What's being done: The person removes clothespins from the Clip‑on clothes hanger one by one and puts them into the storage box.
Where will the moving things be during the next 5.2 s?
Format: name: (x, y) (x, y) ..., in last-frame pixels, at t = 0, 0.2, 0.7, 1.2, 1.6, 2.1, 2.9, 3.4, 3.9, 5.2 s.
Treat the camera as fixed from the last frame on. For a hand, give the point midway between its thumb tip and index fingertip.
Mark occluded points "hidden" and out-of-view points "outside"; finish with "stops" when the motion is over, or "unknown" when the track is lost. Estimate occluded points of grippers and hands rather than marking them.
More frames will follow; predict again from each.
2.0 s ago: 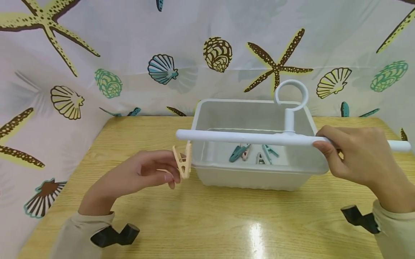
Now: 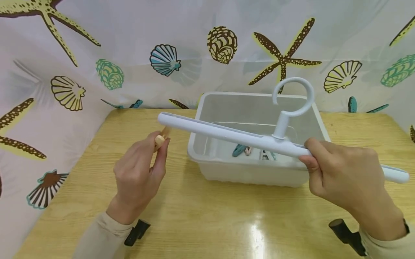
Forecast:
white clip-on clothes hanger: (278, 145) (271, 148) (273, 149) (275, 150) (276, 150) (281, 146) (287, 145) (279, 142) stops
beige clothespin: (161, 139) (157, 139) (160, 139) (159, 150) (158, 150) (157, 156) (173, 168) (206, 191) (210, 199) (181, 192)
left hand: (159, 139) (161, 139) (159, 137) (155, 146) (150, 152) (152, 153) (162, 169) (190, 187) (196, 197) (170, 192)
right hand: (290, 153) (286, 157) (286, 158) (288, 156) (288, 155) (293, 147) (297, 145) (291, 141) (291, 142) (291, 146)

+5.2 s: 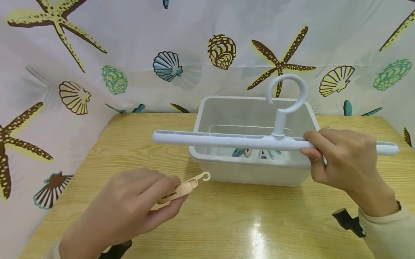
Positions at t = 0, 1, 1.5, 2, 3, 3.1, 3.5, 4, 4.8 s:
white clip-on clothes hanger: (277, 142) (273, 145) (272, 149) (274, 148) (272, 152) stops
beige clothespin: (183, 189) (192, 138) (205, 121) (213, 116) (226, 118) (226, 118) (227, 117) (227, 116) hidden
left hand: (174, 188) (181, 141) (194, 126) (199, 121) (212, 124) (213, 123) (214, 123) (213, 121) (215, 125)
right hand: (286, 143) (283, 143) (281, 150) (282, 153) (278, 150) (279, 149) (280, 149) stops

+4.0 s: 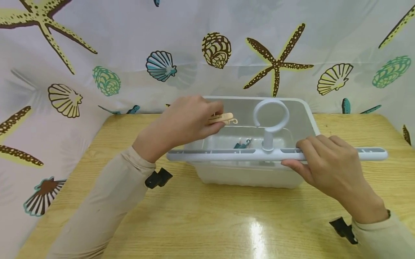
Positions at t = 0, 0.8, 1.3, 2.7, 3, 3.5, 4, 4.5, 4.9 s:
white clip-on clothes hanger: (268, 155) (268, 155) (268, 154) (263, 210) (261, 218) (257, 228) (255, 228) stops
beige clothespin: (222, 117) hidden hidden hidden (254, 152) stops
left hand: (208, 123) (210, 127) (209, 150) (207, 210) (207, 215) (204, 219) (204, 219) (208, 217) (209, 221)
right hand: (275, 153) (276, 156) (276, 155) (275, 201) (271, 207) (267, 221) (265, 225) (264, 222) (264, 221)

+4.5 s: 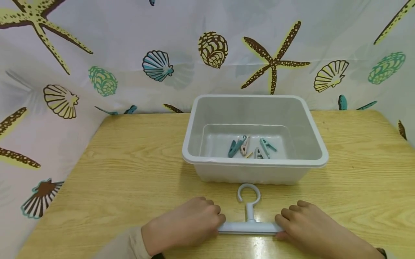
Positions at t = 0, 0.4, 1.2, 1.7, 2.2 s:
white clip-on clothes hanger: (250, 227) (250, 228) (252, 217) stops
left hand: (205, 218) (207, 221) (208, 211) (208, 214) (191, 206)
right hand: (261, 222) (261, 221) (262, 213) (263, 213) (273, 201)

